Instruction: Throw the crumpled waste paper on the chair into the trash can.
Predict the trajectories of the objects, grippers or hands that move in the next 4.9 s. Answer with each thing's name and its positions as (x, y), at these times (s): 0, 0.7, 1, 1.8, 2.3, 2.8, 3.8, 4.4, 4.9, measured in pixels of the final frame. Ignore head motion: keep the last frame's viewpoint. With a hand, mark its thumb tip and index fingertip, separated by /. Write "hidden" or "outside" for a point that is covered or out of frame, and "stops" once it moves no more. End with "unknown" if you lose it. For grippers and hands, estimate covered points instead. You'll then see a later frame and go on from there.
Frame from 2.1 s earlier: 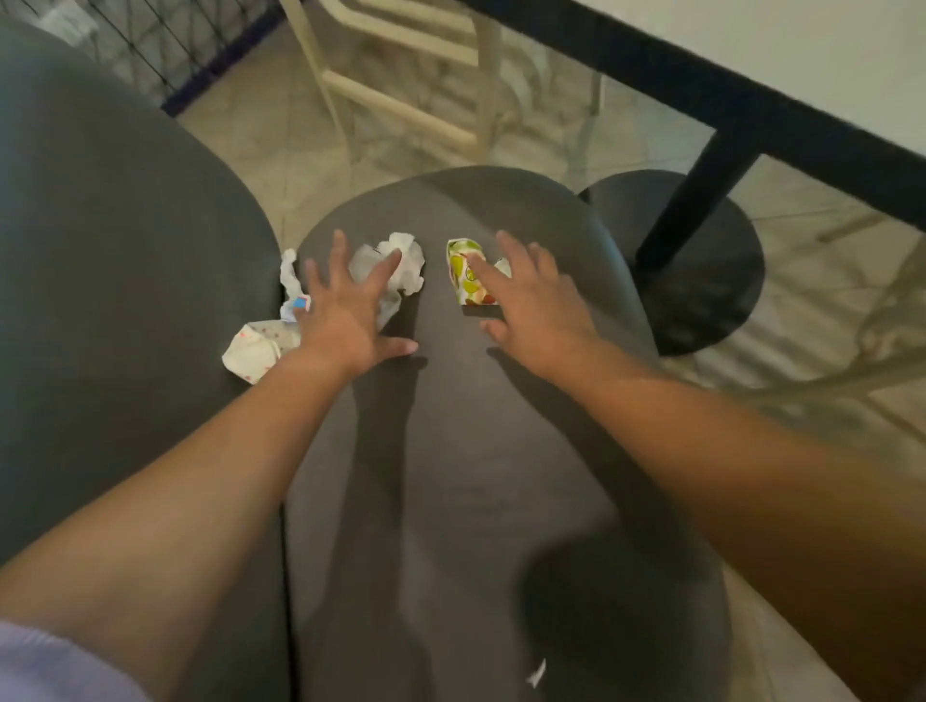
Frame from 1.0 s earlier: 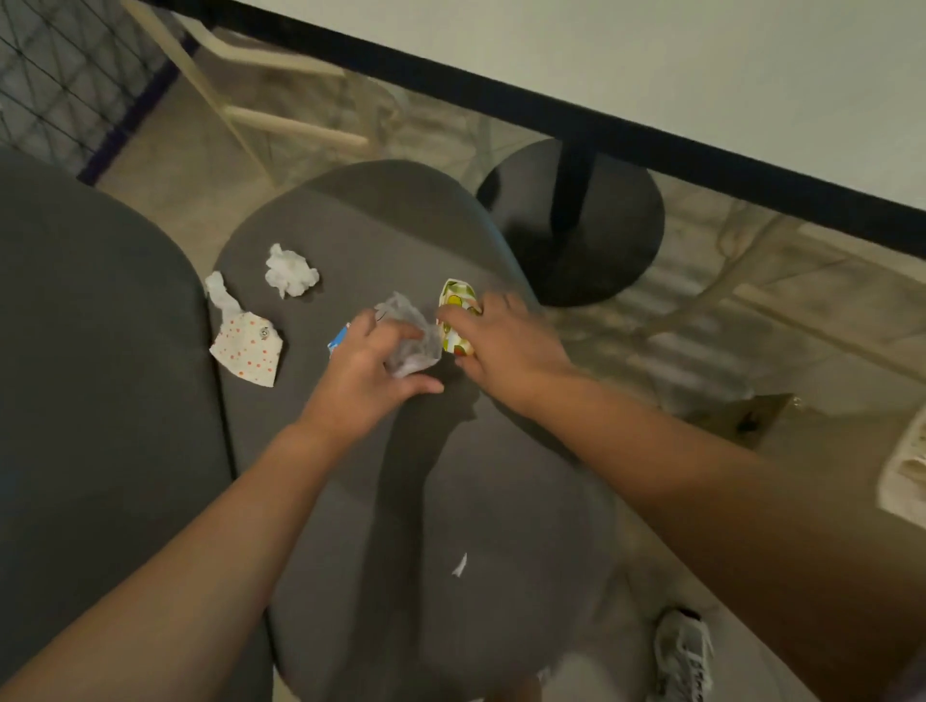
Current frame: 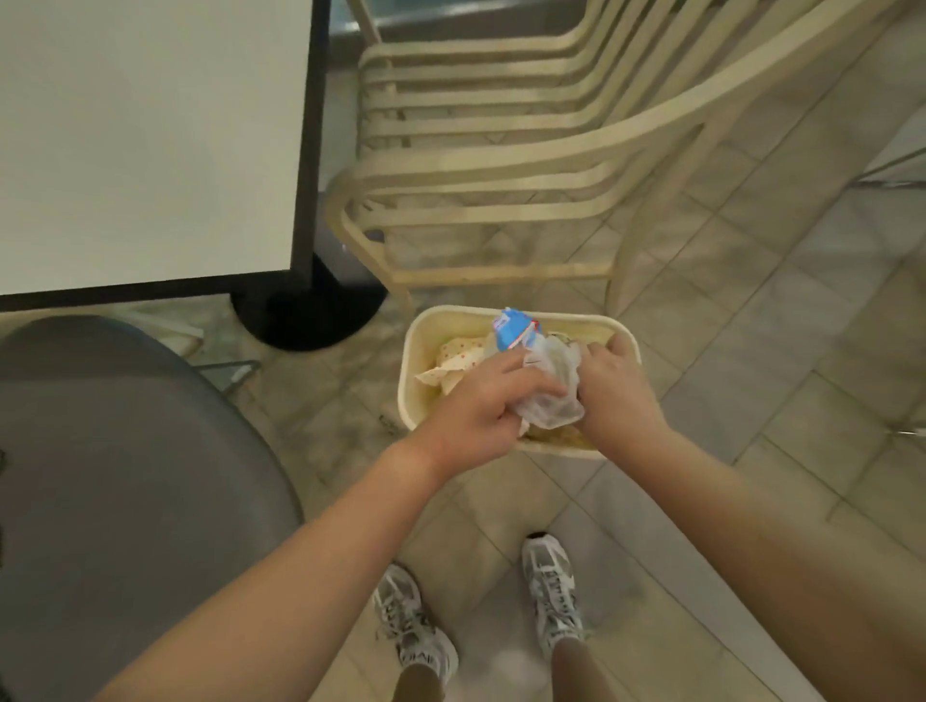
clear plastic wrapper with blue label: (538, 371) (504, 376) (501, 375) hidden hidden hidden (503, 360) stops
yellow printed wrapper: (423, 375) (534, 375) (536, 373) hidden hidden hidden (544, 386) stops
crumpled white tissue: outside outside outside outside outside (26, 501) (310, 398) hidden hidden
polka-dot paper wrapper: outside outside outside outside outside (15, 526) (267, 424) (500, 394) (457, 400)
left hand: (514, 407)/(558, 389) (494, 400)/(505, 371) (487, 424)/(500, 381) (23, 502)/(26, 469) outside (0, 541)/outside (249, 424)/(260, 398) (486, 391)/(493, 385) (376, 461)/(388, 420)
right hand: (562, 391)/(567, 374) (557, 392)/(544, 358) (533, 391)/(538, 358) (38, 453)/(62, 435) outside (24, 486)/(19, 493) (309, 399)/(317, 397) (558, 391)/(548, 381) (478, 407)/(488, 401)

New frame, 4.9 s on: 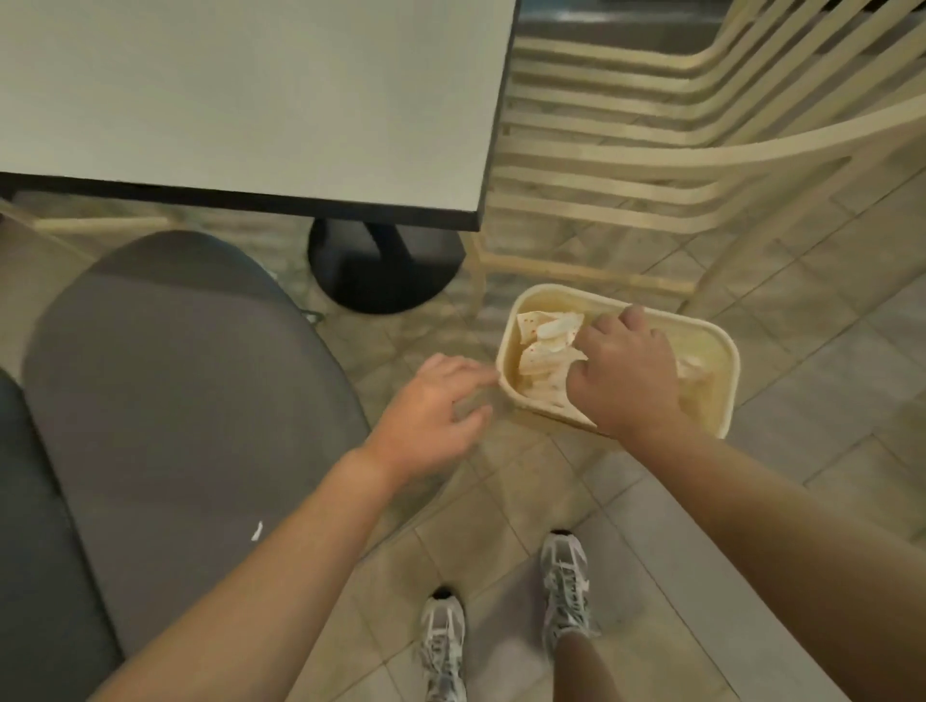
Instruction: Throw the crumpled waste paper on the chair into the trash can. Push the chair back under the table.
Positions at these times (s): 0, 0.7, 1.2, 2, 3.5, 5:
grey upholstered chair: (159, 449) (159, 449) (159, 449) (159, 449) (159, 449) outside
left hand: (487, 406)/(499, 372) (270, 536)/(258, 524) (276, 516)/(270, 523) (472, 374)/(483, 381) unknown
right hand: (589, 377)/(593, 375) (345, 515)/(348, 501) (297, 524)/(294, 489) (622, 387)/(610, 379) unknown

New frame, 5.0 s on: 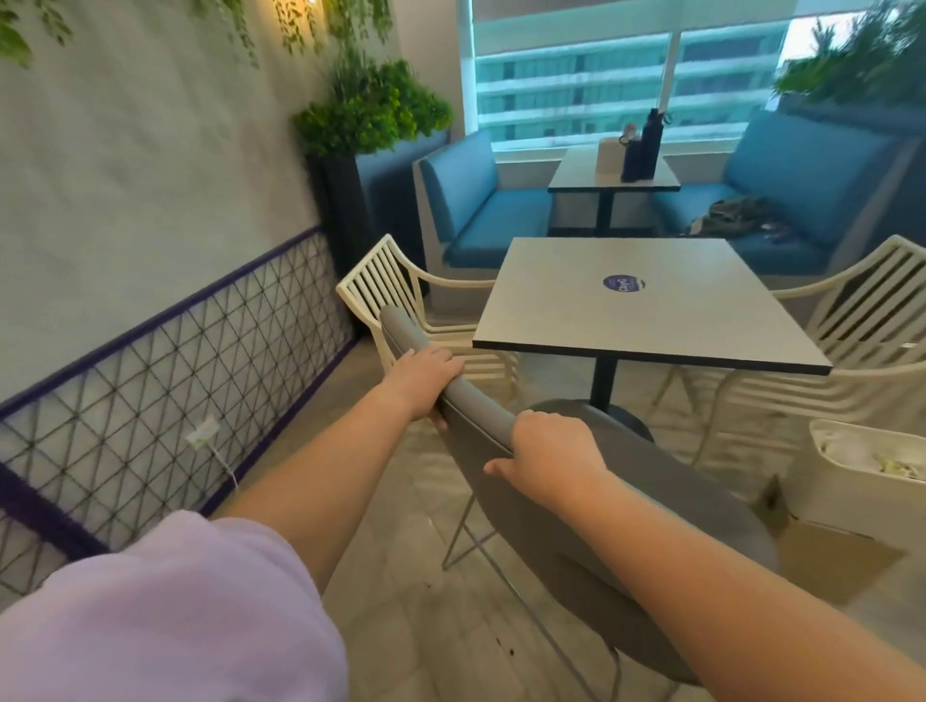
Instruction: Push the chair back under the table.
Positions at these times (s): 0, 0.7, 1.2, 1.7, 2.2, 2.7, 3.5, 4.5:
grey upholstered chair: (564, 514) (652, 546) (671, 569) (597, 559) (620, 561) (675, 567) (701, 496) (679, 435)
left hand: (442, 429)/(457, 378) (513, 467)/(505, 411) (532, 491)/(532, 416) (484, 461)/(473, 415) (504, 479)/(475, 434) (664, 455)/(626, 463) (651, 393)/(633, 423) (646, 346)/(624, 368)
right hand: (482, 452)/(519, 433) (601, 497)/(624, 469) (616, 511)/(642, 457) (535, 477)/(606, 456) (595, 503)/(664, 494) (728, 520)/(802, 509) (746, 449)/(810, 447) (723, 344)/(733, 372)

